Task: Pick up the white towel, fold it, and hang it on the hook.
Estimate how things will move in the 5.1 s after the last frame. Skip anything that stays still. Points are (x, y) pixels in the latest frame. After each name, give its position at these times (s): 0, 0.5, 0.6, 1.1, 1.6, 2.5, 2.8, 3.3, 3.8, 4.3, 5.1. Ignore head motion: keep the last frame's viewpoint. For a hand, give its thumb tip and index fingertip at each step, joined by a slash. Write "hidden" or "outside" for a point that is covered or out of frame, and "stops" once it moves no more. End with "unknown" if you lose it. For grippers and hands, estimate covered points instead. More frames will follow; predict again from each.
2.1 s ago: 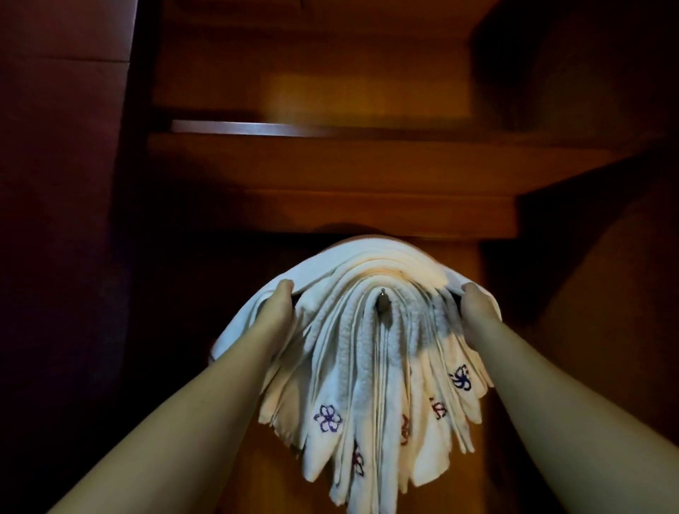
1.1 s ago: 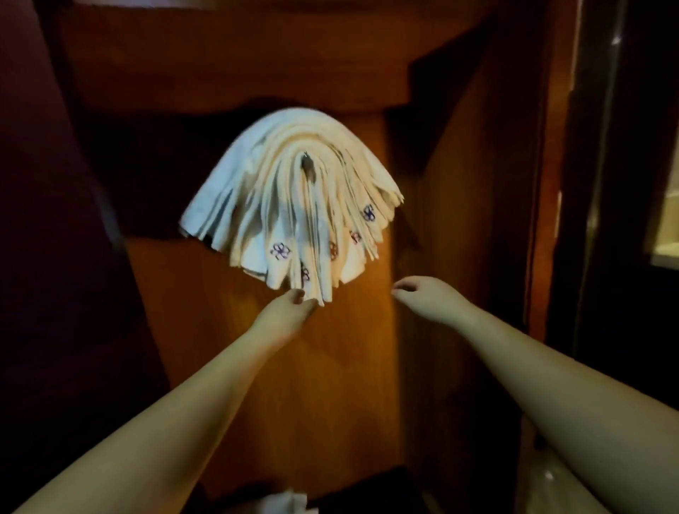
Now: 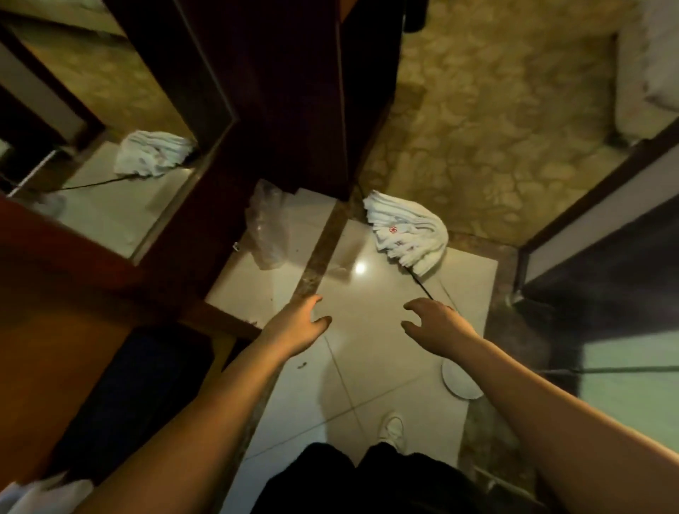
white towel with flower embroidery: (433, 219) (433, 219) (433, 219) (433, 219) (434, 216) (423, 158) (431, 145) (402, 191) (320, 214) (172, 392) outside
left hand: (330, 316)/(320, 293) (380, 223)/(376, 218) (384, 216)/(381, 214) (406, 242)/(403, 245) (410, 262)/(409, 262) (431, 134)/(433, 146) (400, 84)/(410, 90) (323, 95)/(331, 87) (151, 129)/(151, 122) unknown
right hand: (402, 322)/(404, 305) (445, 255)/(449, 259) (447, 249)/(450, 255) (434, 260)/(436, 266) (420, 263)/(418, 266) (433, 137)/(430, 133) (455, 88)/(448, 81) (492, 79)/(479, 87) (444, 62)/(436, 31) (221, 256)/(264, 193) unknown

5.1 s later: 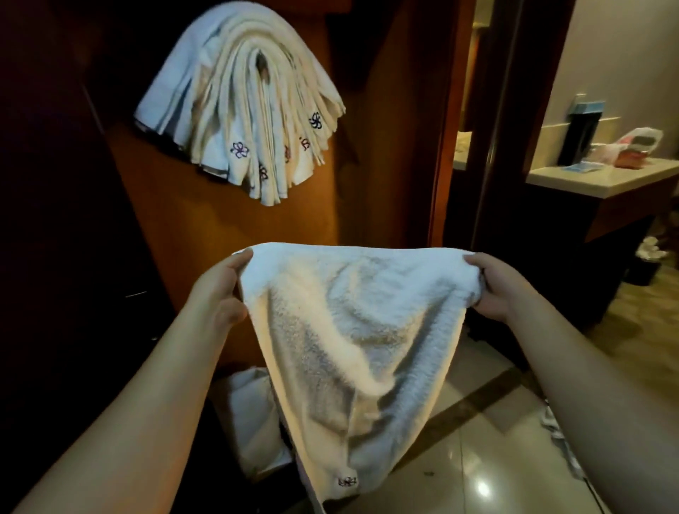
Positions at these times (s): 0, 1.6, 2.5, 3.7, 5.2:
white towel with flower embroidery: (355, 355) (354, 403) (375, 380) (374, 408) (359, 434)
left hand: (260, 253)/(262, 258) (324, 295)/(356, 292) (307, 280)/(310, 269) (300, 287)/(316, 289) (301, 356)/(312, 357)
right hand: (461, 260)/(446, 262) (362, 289)/(346, 279) (421, 264)/(408, 269) (432, 282)/(418, 283) (391, 350)/(378, 347)

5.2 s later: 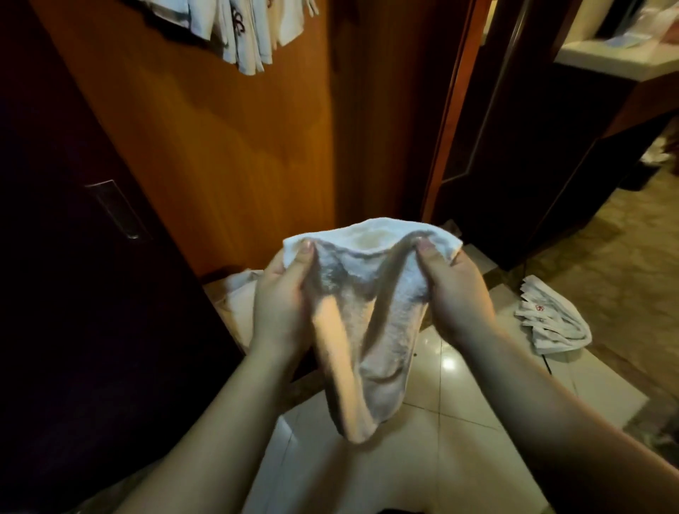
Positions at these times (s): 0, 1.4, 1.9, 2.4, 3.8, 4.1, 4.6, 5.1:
white towel with flower embroidery: (366, 323) hidden (400, 304) (419, 329) (381, 235) (375, 232) (372, 238) (385, 273)

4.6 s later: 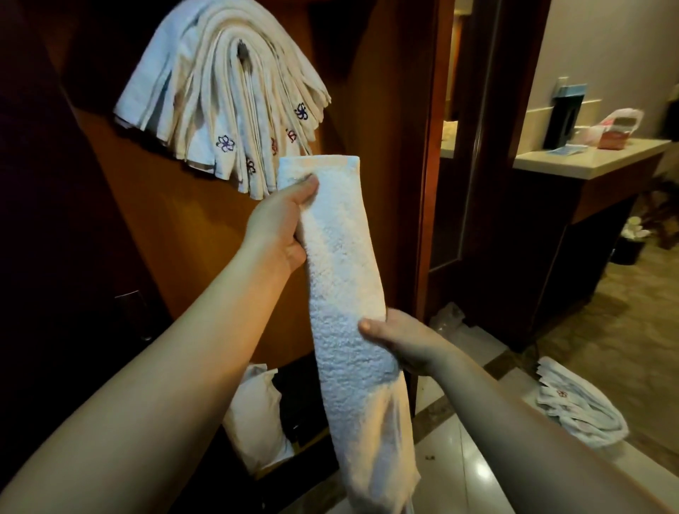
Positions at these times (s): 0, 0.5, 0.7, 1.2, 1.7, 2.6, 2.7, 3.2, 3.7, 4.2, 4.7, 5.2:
white towel with flower embroidery: (350, 334) (366, 365) (364, 371) (363, 287) (369, 210) (366, 212) (368, 211) (386, 219) (404, 237) (402, 246) (389, 267) (390, 277)
left hand: (321, 186)/(319, 187) (311, 210)/(302, 219) (311, 216)/(296, 226) (310, 271)/(320, 286) (374, 290)/(349, 265) (399, 296)/(368, 279) (387, 278)/(352, 252) (347, 286)/(344, 279) (287, 316)/(282, 307) (246, 310)/(246, 295) (234, 303)/(235, 297) (260, 355)/(247, 341)
right hand: (350, 324)/(345, 316) (385, 348)/(353, 345) (381, 360)/(351, 360) (379, 249)/(356, 256) (375, 189)/(366, 199) (360, 187)/(365, 209) (360, 190)/(365, 209) (393, 190)/(392, 223) (446, 190)/(432, 210) (477, 197)/(469, 203) (470, 230)/(462, 234) (471, 235)/(447, 237)

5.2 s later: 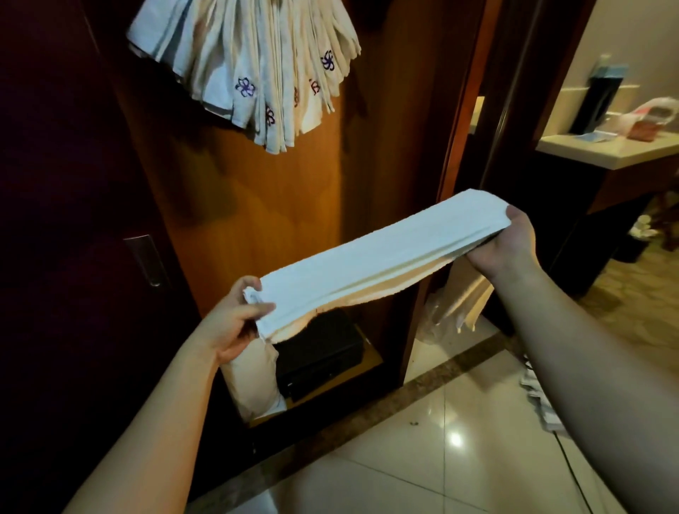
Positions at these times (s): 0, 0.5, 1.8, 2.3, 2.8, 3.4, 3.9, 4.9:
white towel with flower embroidery: (414, 244) (414, 238) (326, 66) outside outside outside outside outside
left hand: (275, 309)/(262, 294) (294, 348)/(289, 320) (262, 100)/(275, 99) outside outside outside outside outside
right hand: (503, 209)/(476, 209) (481, 199)/(456, 202) (397, 76)/(395, 82) (405, 7)/(400, 42) outside outside outside (342, 19)/(335, 39)

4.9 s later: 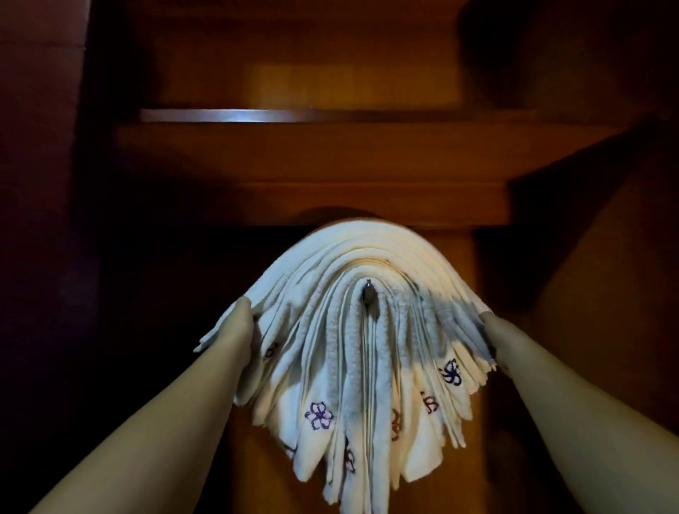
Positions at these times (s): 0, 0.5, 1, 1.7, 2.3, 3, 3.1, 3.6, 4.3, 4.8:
left hand: (255, 301)/(271, 310) (277, 411)/(280, 417) outside unknown
right hand: (473, 313)/(465, 332) (496, 419)/(501, 436) unknown

